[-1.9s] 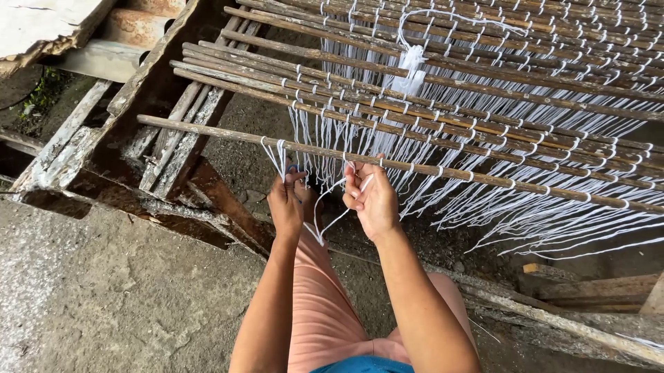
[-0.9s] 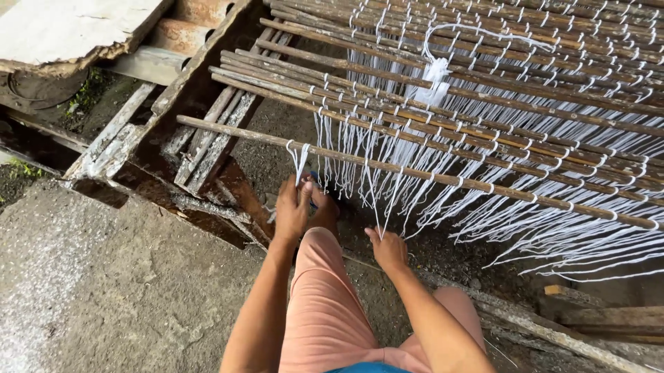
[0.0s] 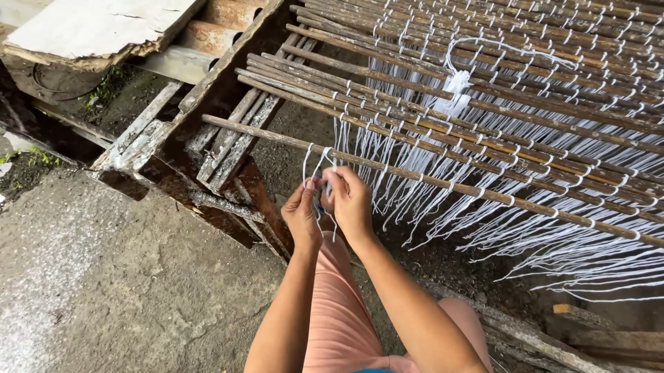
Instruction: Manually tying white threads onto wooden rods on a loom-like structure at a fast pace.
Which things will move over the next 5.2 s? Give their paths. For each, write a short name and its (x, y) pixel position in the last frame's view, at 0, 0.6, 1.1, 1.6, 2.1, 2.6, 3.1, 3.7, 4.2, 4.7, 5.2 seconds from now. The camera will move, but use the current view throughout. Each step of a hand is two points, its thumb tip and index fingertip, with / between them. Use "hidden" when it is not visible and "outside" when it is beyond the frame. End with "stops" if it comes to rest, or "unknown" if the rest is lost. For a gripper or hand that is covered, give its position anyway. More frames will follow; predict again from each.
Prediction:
wooden rod with spaced white threads: (472, 191) (472, 191) (472, 191) (472, 191) (472, 191) (478, 179) (484, 168) (506, 163) stops
wooden rod with a thread bundle: (498, 110) (498, 110) (498, 110) (498, 110) (498, 110) (498, 110) (498, 110) (518, 111) (530, 130) (548, 159) (469, 190)
bundle of white threads: (444, 116) (444, 116) (444, 116) (444, 116) (444, 116) (444, 116) (444, 116) (444, 116) (458, 168) (483, 257) (392, 235)
white thread: (330, 176) (357, 194) (356, 179) (356, 179) (356, 179) hidden hidden hidden hidden hidden hidden
white thread: (317, 171) (320, 174) (322, 174) (342, 190) (334, 197) hidden hidden hidden hidden hidden hidden
white thread: (306, 171) (311, 171) (310, 167) (313, 174) (318, 176) (382, 168) (382, 168) (382, 168) hidden hidden hidden
left hand: (313, 181)/(315, 174) (319, 176)/(323, 170) (307, 184)/(312, 175) (314, 173)/(324, 170) (317, 171)/(328, 167) unknown
right hand: (331, 173)/(324, 174) (356, 233)/(350, 235) (325, 194)/(324, 186) (344, 184)/(333, 185) (342, 236)/(333, 231) outside outside (589, 138)/(585, 125) unknown

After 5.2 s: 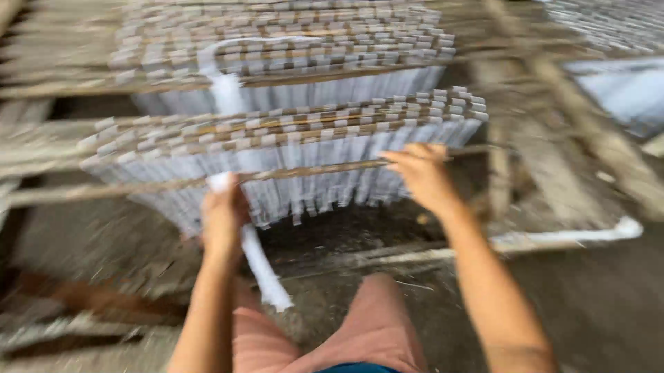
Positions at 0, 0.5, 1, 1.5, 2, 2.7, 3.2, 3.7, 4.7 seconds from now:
wooden rod with a thread bundle: (275, 174) (297, 170) (284, 175) (288, 178) stops
bundle of white threads: (249, 243) (240, 225) (254, 229) (246, 214) (241, 212) (234, 219) (236, 208) (240, 211) (217, 228)
white thread: hidden hidden hidden hidden hidden (250, 215) (262, 223) (242, 233) (283, 219)
left hand: (235, 179)/(239, 194) (223, 181)/(232, 192) (233, 199)/(237, 198) (232, 198)/(235, 203) (235, 204)/(231, 206) (221, 203)/(219, 204) (253, 214)/(244, 211) (261, 213)/(253, 213) (212, 219)/(228, 217)
right hand: (389, 165)/(381, 156) (386, 162)/(383, 149) (275, 200)/(262, 193) (246, 195)/(244, 192) (256, 197)/(246, 192) (265, 190)/(264, 191) (269, 218)/(264, 213) (262, 238)/(255, 241) (293, 196)/(287, 195)

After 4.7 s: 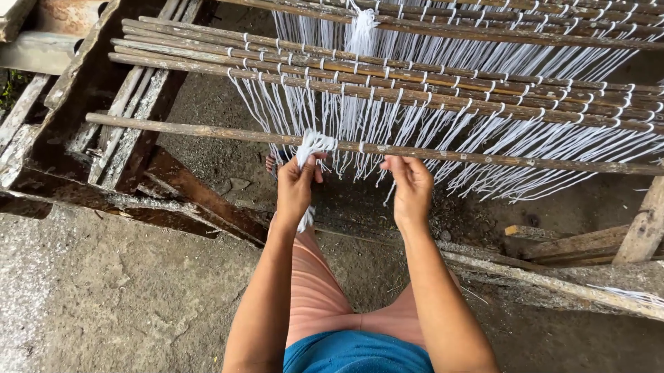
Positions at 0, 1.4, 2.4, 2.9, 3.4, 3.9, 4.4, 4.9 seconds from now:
bundle of white threads: (308, 166) (289, 161) (283, 150) (298, 159) (322, 162) (318, 161) (316, 157) (313, 152)
white thread: (392, 181) (473, 203) (580, 223) (598, 202) (597, 197) stops
white thread: hidden hidden hidden hidden hidden (336, 145) (359, 140) (368, 144)
left hand: (312, 156)/(326, 159) (306, 143)/(305, 144) (296, 142)/(299, 145) (306, 144)/(307, 152) (318, 147)/(325, 147) (309, 145)/(313, 146) (320, 148)/(320, 154) (322, 144)/(330, 148)
right hand: (394, 159)/(388, 156) (492, 158)/(481, 163) (629, 179)/(620, 189) (601, 195)/(561, 201) (359, 182)/(356, 184) (349, 143)/(348, 142) (322, 137)/(325, 132) (340, 139)/(341, 138)

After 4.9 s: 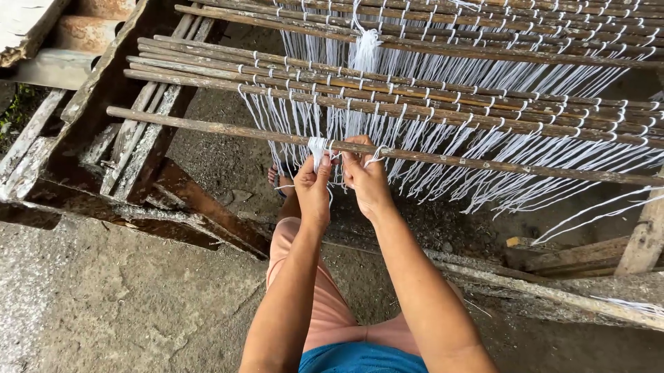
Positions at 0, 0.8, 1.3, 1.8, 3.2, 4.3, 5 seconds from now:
bundle of white threads: (320, 164) (315, 166) (308, 163) (310, 166) (313, 171) stops
white thread: (373, 156) (381, 160) (511, 235) (527, 232) (570, 205) stops
white thread: (334, 154) (341, 154) (442, 207) (446, 194) (537, 203) stops
white thread: hidden hidden hidden hidden (347, 155) (365, 193) (515, 214)
white thread: hidden hidden hidden hidden hidden (343, 188) (438, 200)
left hand: (328, 156)/(336, 160) (326, 150)/(328, 153) (318, 153)/(322, 158) (314, 154)/(321, 160) (309, 166)/(316, 164) (305, 164)/(312, 162) (306, 160)/(311, 166)
right hand: (345, 152)/(346, 150) (357, 151)/(347, 170) (542, 185)/(529, 196) (582, 187)/(574, 193) (314, 159)/(318, 158) (362, 159)/(351, 151) (521, 178)/(508, 179)

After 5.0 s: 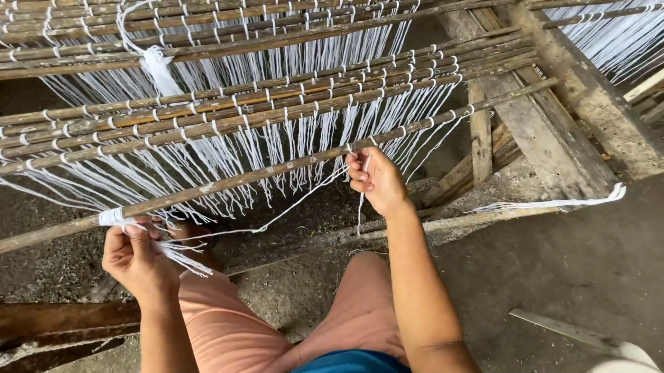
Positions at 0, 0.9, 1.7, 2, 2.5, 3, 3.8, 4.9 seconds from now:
white thread: (363, 189) (347, 180) hidden hidden hidden hidden hidden hidden
white thread: (296, 203) (319, 188) hidden hidden hidden hidden hidden hidden
white thread: hidden hidden (148, 218) (160, 225) (178, 224) (181, 238) (318, 186) (310, 194)
white thread: hidden hidden hidden hidden hidden (133, 248) (300, 199) (310, 196)
left hand: (131, 226)/(144, 228) (144, 230)/(147, 226) (144, 231)/(150, 228) (137, 228)/(151, 226) (140, 223)/(154, 220) (148, 224)/(153, 220) (147, 222)/(157, 218) (142, 225)/(155, 224)
right hand: (361, 150)/(351, 155) (244, 260)/(252, 264) (167, 203)/(168, 204) (189, 205)/(190, 201) (195, 207)/(187, 195) (150, 212)/(146, 234) (321, 158)/(306, 173) (287, 248)/(288, 238)

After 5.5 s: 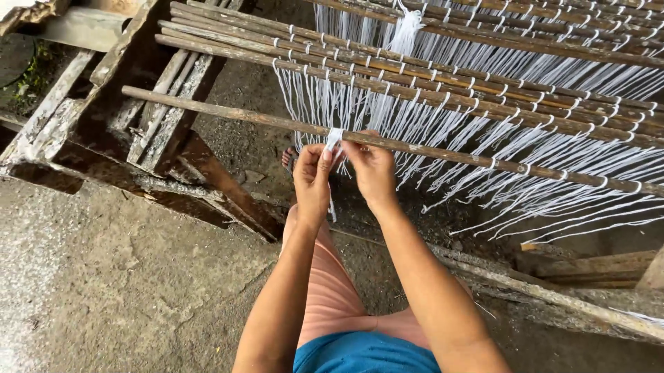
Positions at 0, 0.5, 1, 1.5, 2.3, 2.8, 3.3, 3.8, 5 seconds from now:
white thread: hidden (365, 168) (366, 170) (419, 204) (417, 192) hidden hidden hidden hidden
white thread: hidden hidden hidden hidden hidden hidden (357, 170) (356, 179) (377, 187)
white thread: hidden hidden hidden hidden hidden hidden hidden (332, 159) (349, 186)
left hand: (326, 151)/(333, 151) (326, 152)/(336, 153) (331, 149)/(335, 147) (333, 146)/(337, 144) (329, 153)/(336, 153) (329, 153)/(327, 156) (317, 146)/(320, 144) (318, 153)/(327, 153) (310, 150)/(317, 151)
right hand: (340, 145)/(341, 143) (336, 155)/(341, 150) (340, 145)/(341, 137) (433, 158)/(410, 163) (365, 270)/(382, 278) (329, 155)/(334, 146) (371, 149)/(367, 146) (339, 143)/(338, 142) (348, 246)/(360, 247)

